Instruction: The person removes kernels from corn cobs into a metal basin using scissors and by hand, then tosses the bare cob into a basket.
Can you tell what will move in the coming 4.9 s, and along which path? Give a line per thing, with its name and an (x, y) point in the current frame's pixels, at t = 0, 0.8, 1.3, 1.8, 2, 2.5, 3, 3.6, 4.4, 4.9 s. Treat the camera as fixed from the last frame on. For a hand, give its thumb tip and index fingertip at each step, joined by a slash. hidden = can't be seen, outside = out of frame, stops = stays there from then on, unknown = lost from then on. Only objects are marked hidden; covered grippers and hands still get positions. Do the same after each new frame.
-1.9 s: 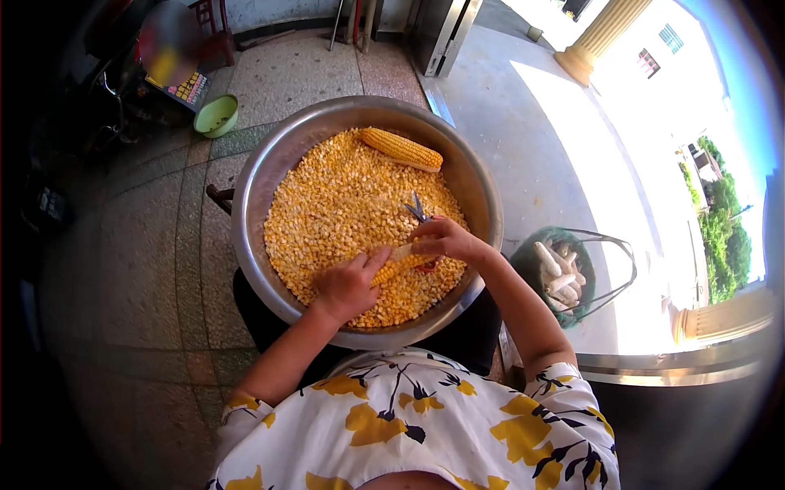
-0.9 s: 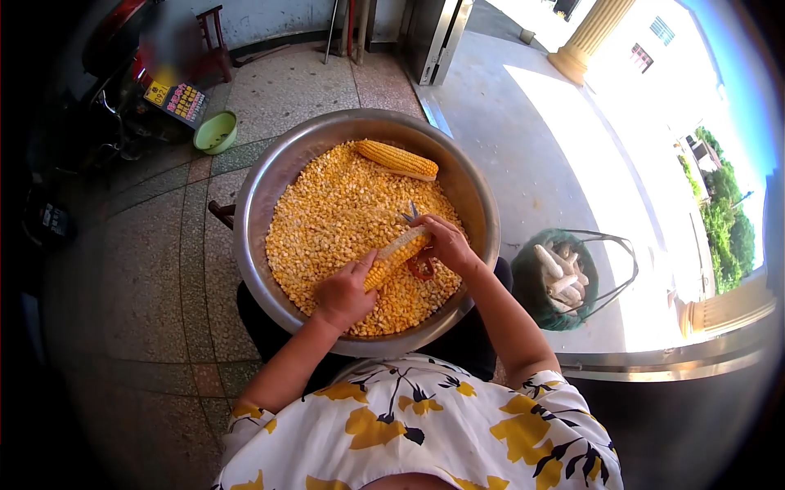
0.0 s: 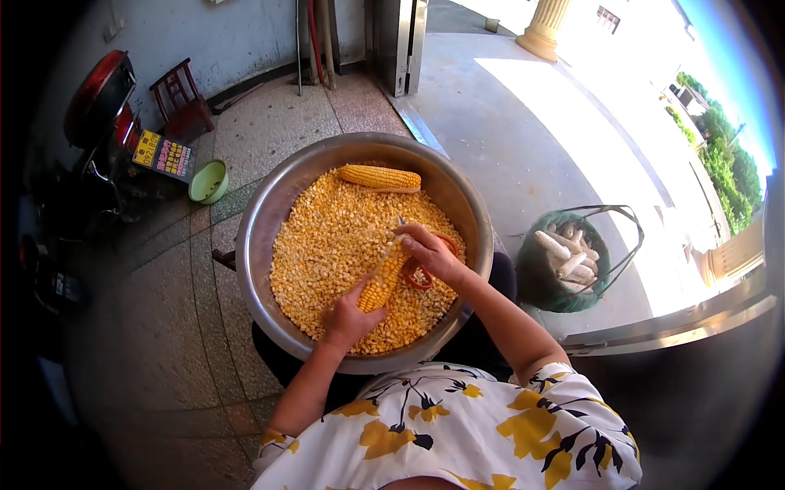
left hand: (385, 313)/(369, 275) (394, 311)/(374, 277) (384, 311)/(368, 276) (383, 312)/(368, 277) (384, 309)/(369, 273) (384, 307)/(382, 296) (386, 313)/(374, 285) (389, 311)/(368, 277) (393, 309)/(384, 289) (385, 308)/(366, 272)
right hand: (406, 239)/(397, 236) (409, 234)/(406, 231) (419, 244)/(408, 236) (418, 254)/(409, 243) (417, 256)/(416, 245) (412, 245)/(399, 233) (419, 244)/(400, 245) (414, 253)/(398, 246) (409, 251)/(399, 230) (400, 248)/(391, 240)

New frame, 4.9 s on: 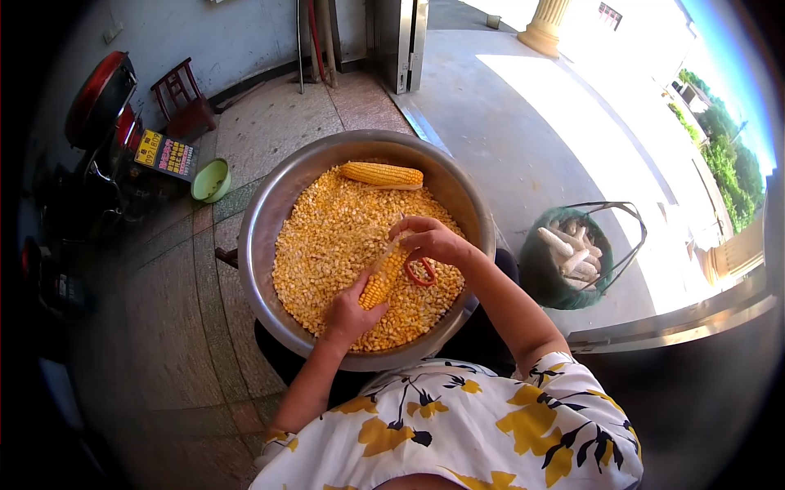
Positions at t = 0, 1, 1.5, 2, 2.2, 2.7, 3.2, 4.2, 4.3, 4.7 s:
left hand: (387, 305)/(368, 269) (393, 315)/(378, 279) (391, 315)/(379, 281) (394, 304)/(374, 268) (395, 304)/(377, 272) (393, 295)/(370, 259) (371, 287)/(380, 275) (394, 300)/(382, 271) (394, 301)/(384, 277) (398, 301)/(386, 278)
right hand: (402, 244)/(393, 237) (406, 250)/(402, 252) (407, 253)/(402, 255) (405, 211)/(401, 216) (389, 214)/(390, 223) (397, 203)/(389, 207) (385, 209)/(380, 214) (384, 254)/(390, 236) stops

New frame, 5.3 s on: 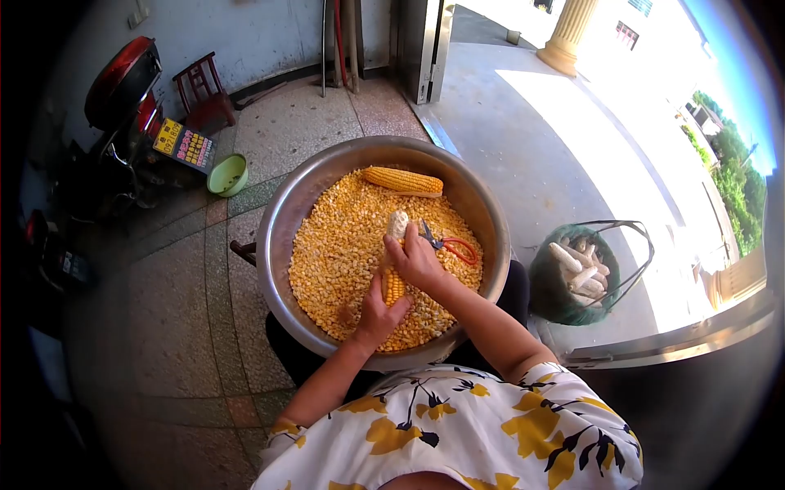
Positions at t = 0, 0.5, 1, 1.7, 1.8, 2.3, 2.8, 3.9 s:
left hand: (408, 296)/(389, 262) (388, 276)/(395, 274) (372, 271)/(391, 284) (374, 273)/(396, 281) (371, 269)/(400, 282) (371, 268)/(398, 271) (375, 256)/(403, 267) (388, 263)/(408, 271)
right hand: (387, 239)/(406, 234) (412, 214)/(401, 214) (398, 211)/(385, 221) (417, 216)/(397, 229) (416, 217)/(401, 228) (408, 222)/(390, 234) (410, 220)/(397, 228) (420, 208)/(407, 217)

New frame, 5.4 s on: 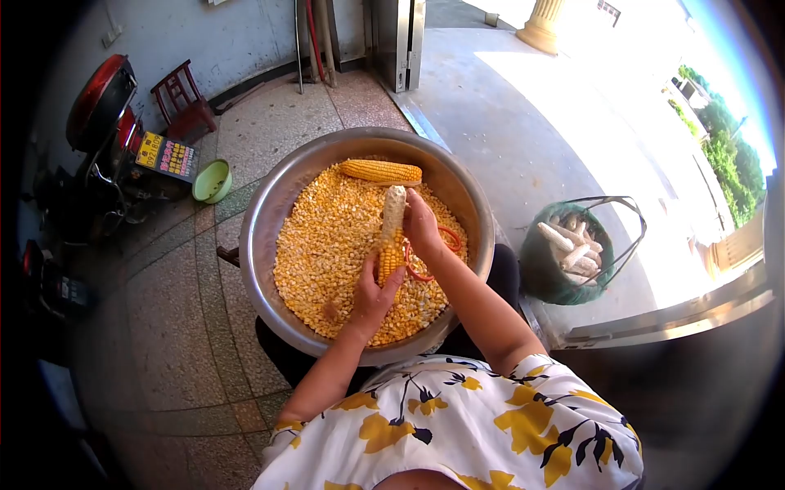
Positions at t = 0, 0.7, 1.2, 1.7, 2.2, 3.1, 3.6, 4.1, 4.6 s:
partly shelled corn cob: (391, 238) (397, 246) (384, 241) (382, 235) (384, 234) (400, 262) (397, 268) (390, 257) (393, 263)
left hand: (397, 267)/(390, 254) (406, 281)/(383, 256) (378, 266)/(380, 253) (382, 264)/(373, 243) (387, 265)/(378, 247) (362, 260)/(382, 251) (388, 272)/(400, 279) (389, 269)/(389, 266) (386, 265)/(401, 274)
right hand: (413, 189)/(395, 197) (405, 195)/(399, 202) (399, 201)/(382, 213) (397, 206)/(381, 219) (394, 205)/(379, 215) (416, 204)/(412, 205) (390, 209)/(396, 211) (395, 196)/(384, 206) (407, 195)/(394, 208)

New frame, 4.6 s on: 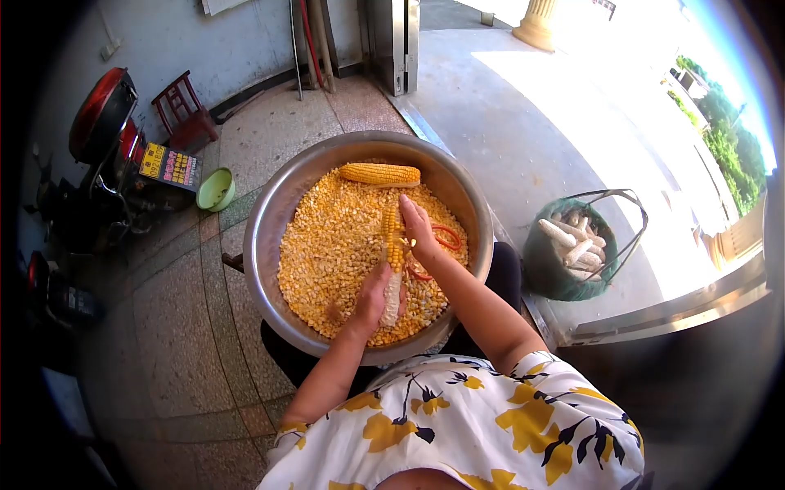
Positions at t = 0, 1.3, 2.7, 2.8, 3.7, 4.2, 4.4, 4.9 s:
left hand: (385, 265)/(400, 274) (398, 269)/(387, 260) (380, 274)/(399, 282) (370, 270)/(397, 283) (386, 268)/(392, 269) (381, 267)/(397, 277) (400, 275)/(392, 266) (390, 275)/(390, 271)
right hand: (404, 196)/(392, 209) (393, 202)/(377, 215) (387, 198)/(380, 211) (386, 200)/(376, 211) (401, 197)/(377, 202) (397, 203)/(384, 211) (393, 197)/(384, 216) (392, 211)/(381, 213)

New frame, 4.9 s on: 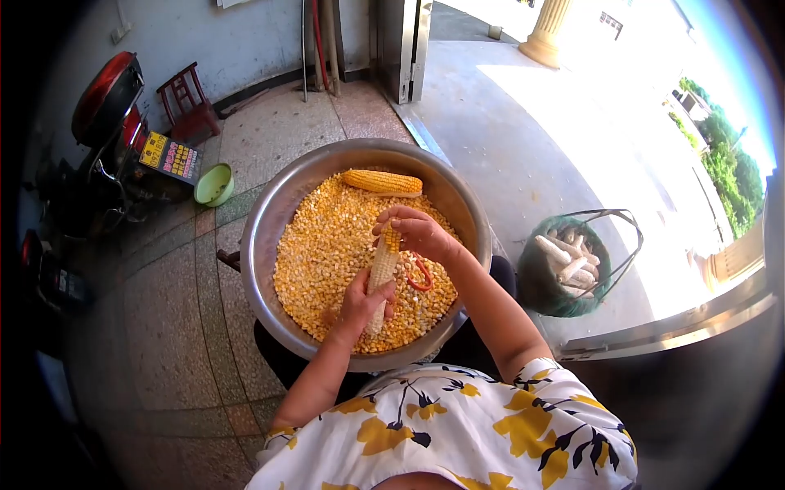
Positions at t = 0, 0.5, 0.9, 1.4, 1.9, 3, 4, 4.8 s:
partly shelled corn cob: (383, 276) (391, 273) (396, 278) (392, 285) (379, 265) (381, 277) (563, 243) (563, 243)
yellow corn cob: (383, 183) (383, 183) (383, 183) (383, 183) (383, 183) (383, 183) (383, 183) (363, 197)
left hand: (390, 284)/(389, 280) (391, 293)/(377, 273) (399, 296)/(387, 275) (401, 292)/(398, 282) (394, 283)/(377, 267) (377, 276)/(394, 281) (352, 265)/(351, 253) (327, 260)/(333, 254)
right hand: (395, 220)/(384, 221) (398, 229)/(388, 236) (401, 237)/(396, 241) (402, 217)/(395, 234) (382, 224)/(393, 212) (392, 221)/(390, 212) (557, 214)/(543, 217) (379, 203)/(379, 205)

